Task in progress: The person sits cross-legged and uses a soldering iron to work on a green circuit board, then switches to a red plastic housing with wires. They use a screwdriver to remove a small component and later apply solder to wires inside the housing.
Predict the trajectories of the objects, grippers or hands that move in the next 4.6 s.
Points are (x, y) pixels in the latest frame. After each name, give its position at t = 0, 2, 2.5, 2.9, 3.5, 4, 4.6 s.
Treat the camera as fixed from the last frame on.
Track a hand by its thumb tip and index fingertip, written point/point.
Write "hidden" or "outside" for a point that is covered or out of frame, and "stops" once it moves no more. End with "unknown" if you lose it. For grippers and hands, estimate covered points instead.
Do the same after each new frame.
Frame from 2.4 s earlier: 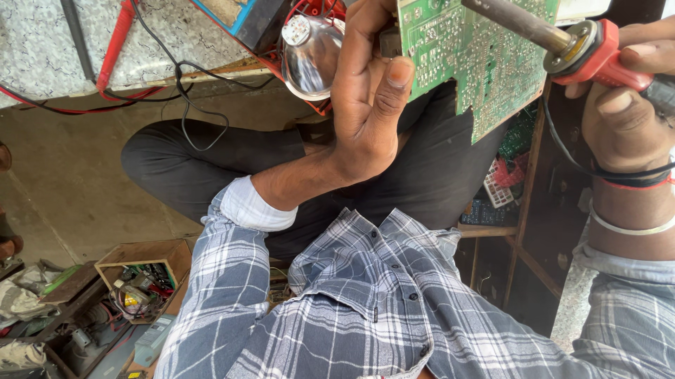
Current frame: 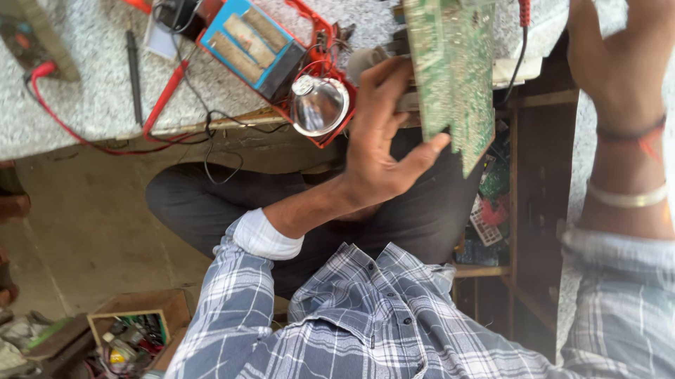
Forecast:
green circuit board: (451, 74) (463, 39) (486, 35) (501, 67) (513, 80) (519, 90) (384, 99)
small red screwdriver: hidden hidden (596, 57) (582, 96) (588, 100) (591, 107) (573, 92)
left hand: (442, 136)/(419, 60) (531, 127)/(521, 57) (548, 108)/(573, 32) (544, 97)/(564, 40) (542, 106)/(531, 87) (538, 119)/(536, 53) (374, 109)/(342, 30)

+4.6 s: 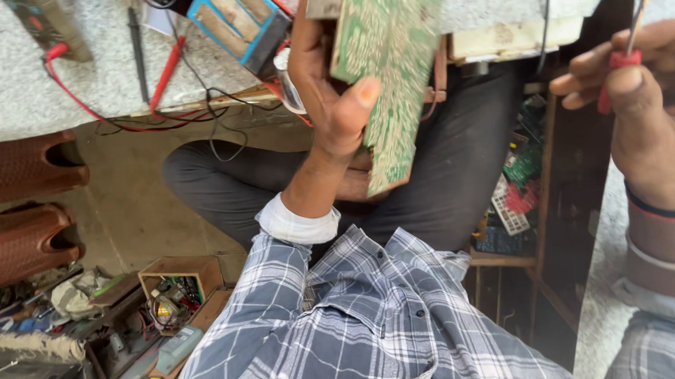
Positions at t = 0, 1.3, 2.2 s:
green circuit board: (388, 74) (430, 99) (436, 109)
small red screwdriver: (624, 61) (613, 78) (508, 88)
left hand: (374, 85)/outside (321, 144)/(359, 45) (383, 149)/(412, 49)
right hand: (628, 84)/(612, 58) (609, 104)/(590, 83) (505, 91)/(507, 75)

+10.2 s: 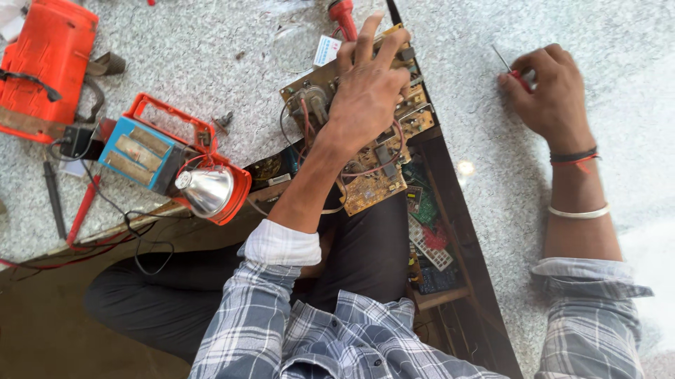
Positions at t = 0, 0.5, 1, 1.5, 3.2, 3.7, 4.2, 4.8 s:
green circuit board: (359, 124) (359, 119) (320, 96) (270, 111) hidden hidden (523, 221) (523, 221)
small black electronic component: hidden hidden hidden hidden (288, 169) (310, 181) (310, 201) (246, 176)
left hand: (395, 91)/(400, 94) (394, 94)/(400, 90) (319, 108)/(307, 93) (284, 133)/(288, 125) (297, 171)/(281, 160) (317, 177)/(301, 174) (310, 209)/(298, 195) (239, 184)/(216, 173)
right hand: (496, 68)/(509, 59) (417, 126)/(429, 84) (352, 127)/(348, 87) (291, 171)/(274, 133) unknown

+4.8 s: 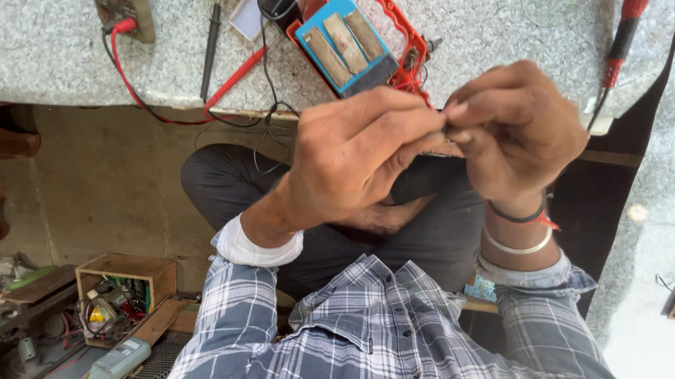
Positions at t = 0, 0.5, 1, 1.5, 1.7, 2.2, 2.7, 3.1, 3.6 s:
small black electronic component: (447, 131) (437, 155) (443, 155) (448, 160) (447, 156) (422, 92) (416, 73) (412, 79) (410, 79)
left hand: (441, 138)/(436, 117) (425, 161)/(420, 136) (428, 167)/(421, 141) (433, 174)/(425, 147) (435, 164)/(425, 142) (416, 83)/(404, 73) (405, 78)/(393, 63) (405, 83)/(388, 70) (401, 90)/(386, 73)
right hand: (449, 123)/(465, 108) (445, 162)/(453, 140) (463, 168)/(462, 143) (463, 160)/(466, 141) (460, 157)/(464, 136) (439, 72)/(430, 80) (432, 67)/(422, 70) (430, 73)/(421, 70) (428, 76)/(422, 69)

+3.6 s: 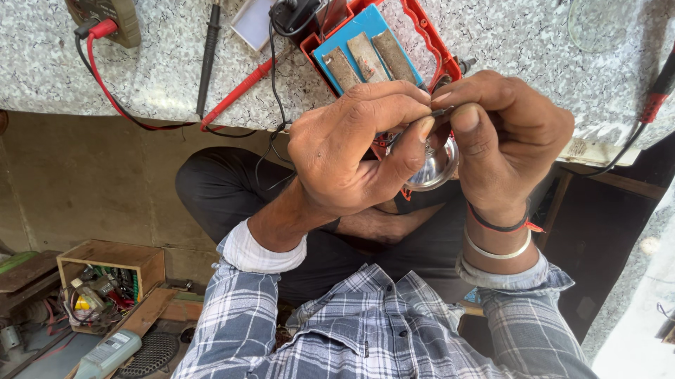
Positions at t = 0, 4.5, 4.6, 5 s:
left hand: (429, 124)/(414, 106) (391, 201)/(403, 197) (420, 228)/(431, 225) (430, 186)/(438, 149)

